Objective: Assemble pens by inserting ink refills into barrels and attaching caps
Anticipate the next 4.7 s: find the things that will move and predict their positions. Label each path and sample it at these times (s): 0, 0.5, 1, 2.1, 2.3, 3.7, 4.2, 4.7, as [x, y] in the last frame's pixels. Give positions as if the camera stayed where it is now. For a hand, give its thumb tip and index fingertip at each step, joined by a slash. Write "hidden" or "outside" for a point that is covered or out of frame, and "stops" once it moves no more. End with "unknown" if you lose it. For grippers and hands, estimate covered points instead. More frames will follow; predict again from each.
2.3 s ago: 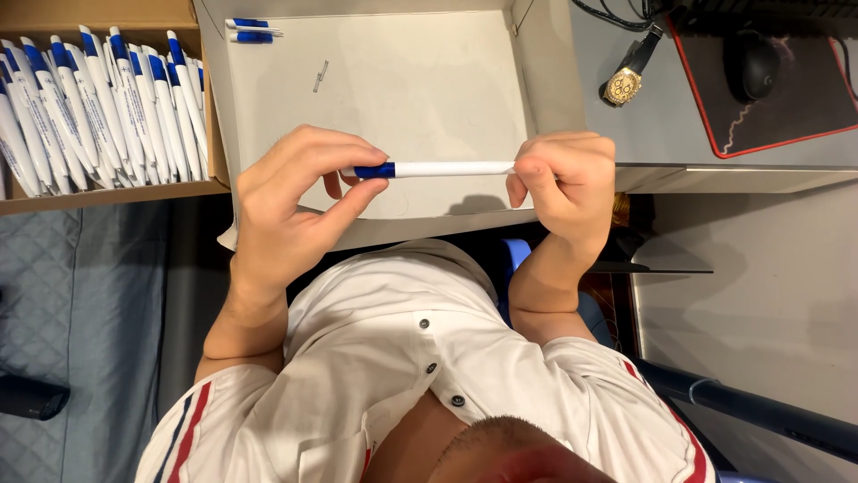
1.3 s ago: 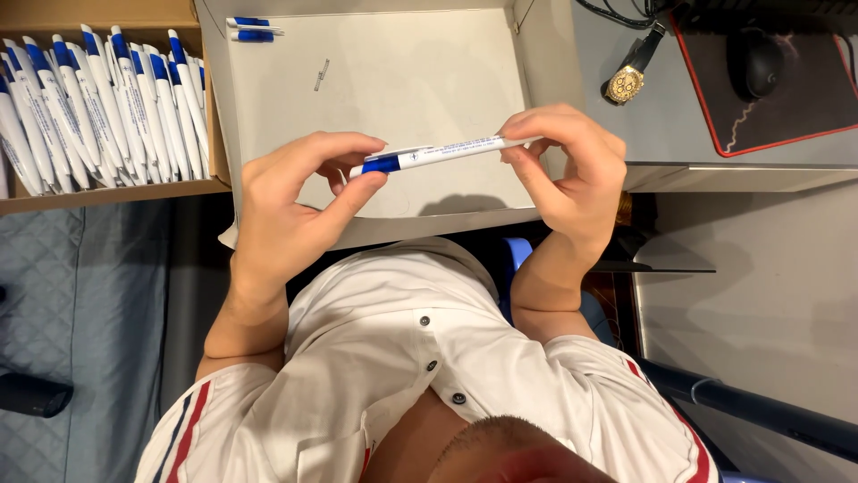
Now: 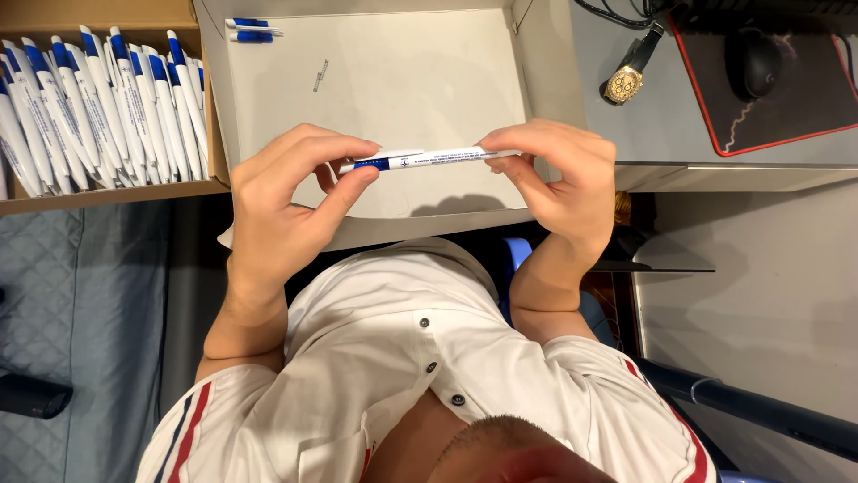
assembled white and blue pen: [428, 158] [419, 160] [394, 158] [64, 159] [58, 148] hidden hidden hidden
left hand: [374, 161]/[371, 153] [368, 159]/[365, 148] [341, 153]/[329, 142] outside/[27, 137] outside/[30, 126] [2, 108]/[5, 95] [23, 89]/[23, 63] outside/[25, 80]
right hand: [495, 145]/[489, 145] [484, 157]/[474, 150] [480, 159]/[465, 148] [477, 162]/[460, 162] [479, 160]/[461, 164] [476, 164]/[458, 166] stops

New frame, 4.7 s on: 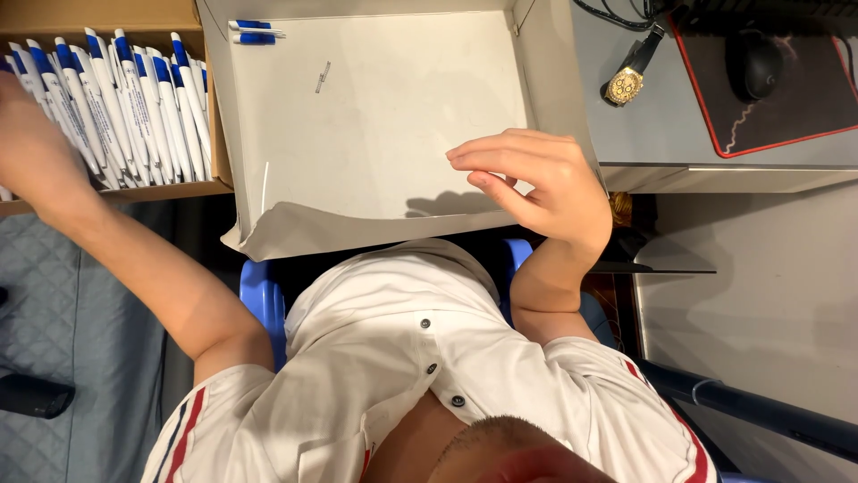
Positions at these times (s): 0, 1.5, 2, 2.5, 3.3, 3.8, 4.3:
thin ink refill: hidden hidden hidden hidden hidden [356, 188] [319, 42]
left hand: [2, 76]/[28, 80] [88, 104]/[98, 61] [317, 151]/[315, 151] [332, 221]/[319, 207] [322, 208]/[322, 214] [341, 191]/[333, 186] [310, 55]/[287, 53]
right hand: [476, 167]/[457, 168] [539, 140]/[502, 127] [505, 181]/[495, 171] [513, 213]/[502, 197] [506, 212]/[502, 197] [512, 214]/[505, 198] [502, 208]/[513, 195]

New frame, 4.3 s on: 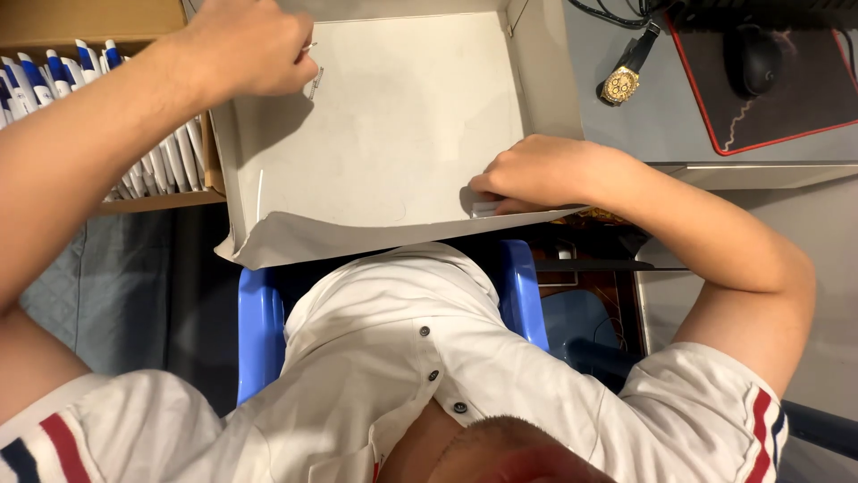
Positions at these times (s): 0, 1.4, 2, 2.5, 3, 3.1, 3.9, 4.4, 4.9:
white pen barrel: [485, 208] [480, 195] [468, 168] [446, 148] [430, 159] [429, 158] [433, 152] [435, 150] [442, 147]
thin ink refill: [311, 47] [309, 38] [338, 51] [382, 126] [406, 183] [408, 186] stops
small metal spring: [312, 90] [306, 73] [341, 102] [384, 137] [414, 185] [417, 186] [421, 193] [424, 195] [429, 190]
left hand: [302, 60]/[280, 58] [292, 71]/[274, 73] [316, 67]/[294, 61] [368, 135]/[336, 130] [399, 186]/[362, 182] [400, 190]/[366, 185] [395, 192]/[398, 175] [369, 179]/[398, 179] [388, 190]/[377, 186]
right hand: [499, 209]/[510, 196] [494, 197]/[503, 190] [487, 171]/[462, 160] [473, 168]/[445, 177] [434, 194]/[430, 196] [432, 194]/[434, 195] [436, 194]/[439, 194] [440, 197]/[442, 192] [445, 195]/[449, 189]

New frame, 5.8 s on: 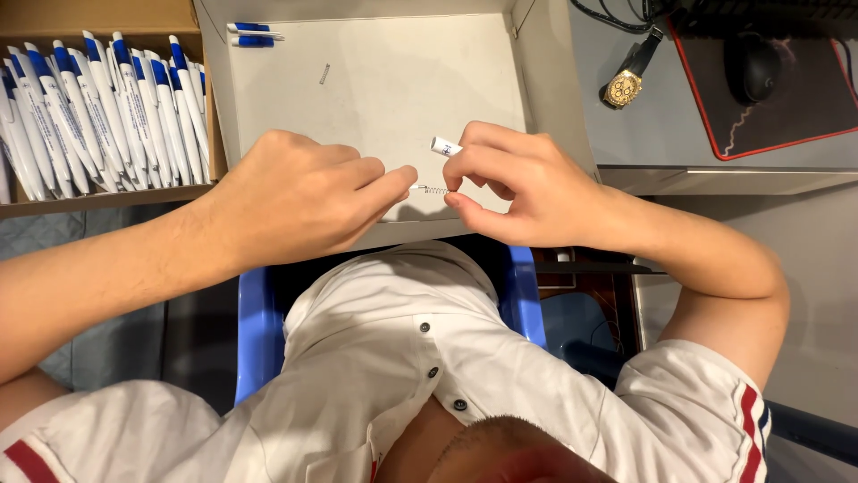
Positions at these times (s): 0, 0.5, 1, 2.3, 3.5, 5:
white pen barrel: [448, 148] [443, 148] [436, 150] [442, 183] [449, 205] [394, 173]
thin ink refill: [416, 186] [415, 190] [422, 197] [399, 180] hidden hidden
small metal spring: [436, 190] [430, 191] [430, 196] [407, 180] hidden hidden
left hand: [386, 179]/[374, 185] [394, 184]/[382, 185] [416, 190]/[387, 192] [386, 178]/[362, 178] [393, 181]/[396, 198] [366, 161]/[350, 171]
right hand: [452, 194]/[454, 188] [448, 194]/[450, 188] [438, 196]/[441, 189] [450, 188]/[416, 168] [436, 212]/[458, 203] unknown

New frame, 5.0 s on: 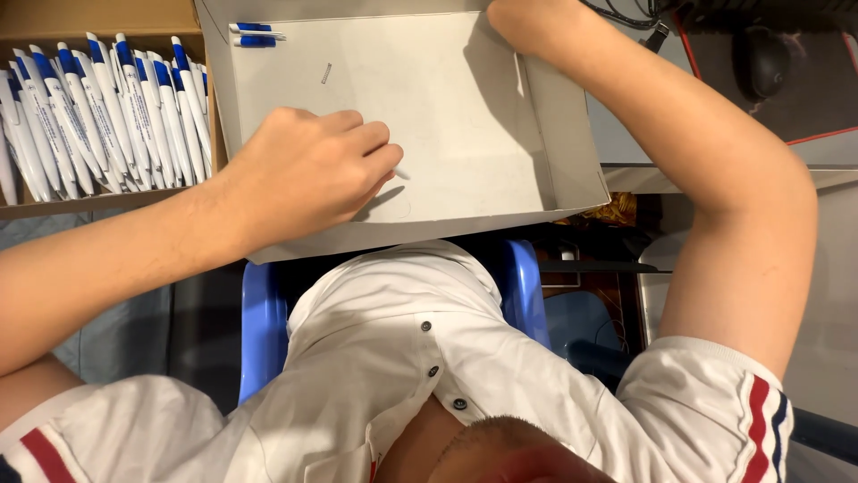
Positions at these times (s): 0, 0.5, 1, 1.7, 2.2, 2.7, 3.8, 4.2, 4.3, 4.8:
left hand: [370, 160]/[354, 171] [353, 159]/[370, 176] [401, 166]/[389, 167] [404, 169]/[390, 170] [400, 174]/[399, 180] [395, 175]/[387, 187] [323, 165]/[308, 162] [244, 78]/[258, 81] [243, 66]/[256, 69] [236, 59]/[242, 79]

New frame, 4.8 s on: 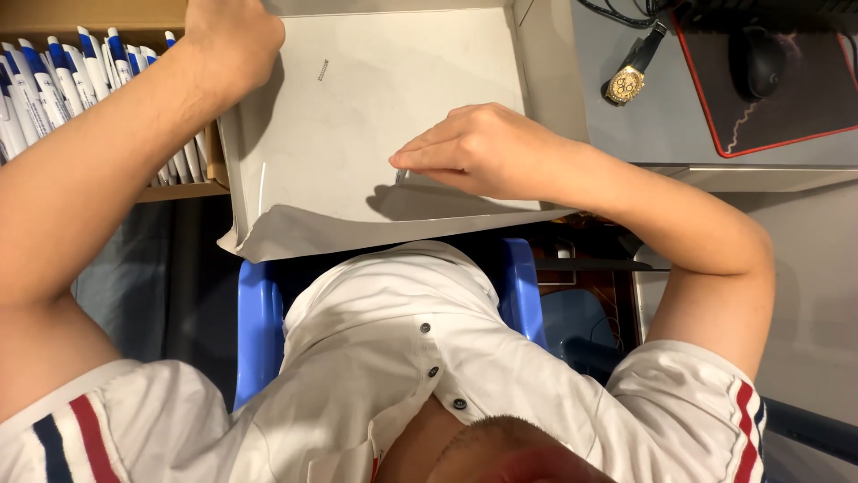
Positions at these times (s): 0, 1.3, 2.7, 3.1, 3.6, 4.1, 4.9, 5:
white pen barrel: [404, 174] hidden hidden hidden hidden hidden [442, 176] [442, 177]
blue pen cap with white clip: hidden hidden [395, 148] [402, 172] [408, 178] stops
left hand: [229, 54]/[236, 74] [232, 51]/[243, 67] [372, 158]/[386, 140] [376, 181]/[400, 161] [383, 184]/[406, 164] [385, 185]/[405, 164] [394, 192]/[407, 162] [394, 193]/[405, 164]
right hand: [416, 174]/[396, 166] [433, 157]/[417, 161] [431, 160]/[417, 144] [428, 169]/[420, 158] [424, 182]/[411, 162] [427, 175]/[415, 167] [423, 195]/[412, 161] [422, 196]/[415, 159]

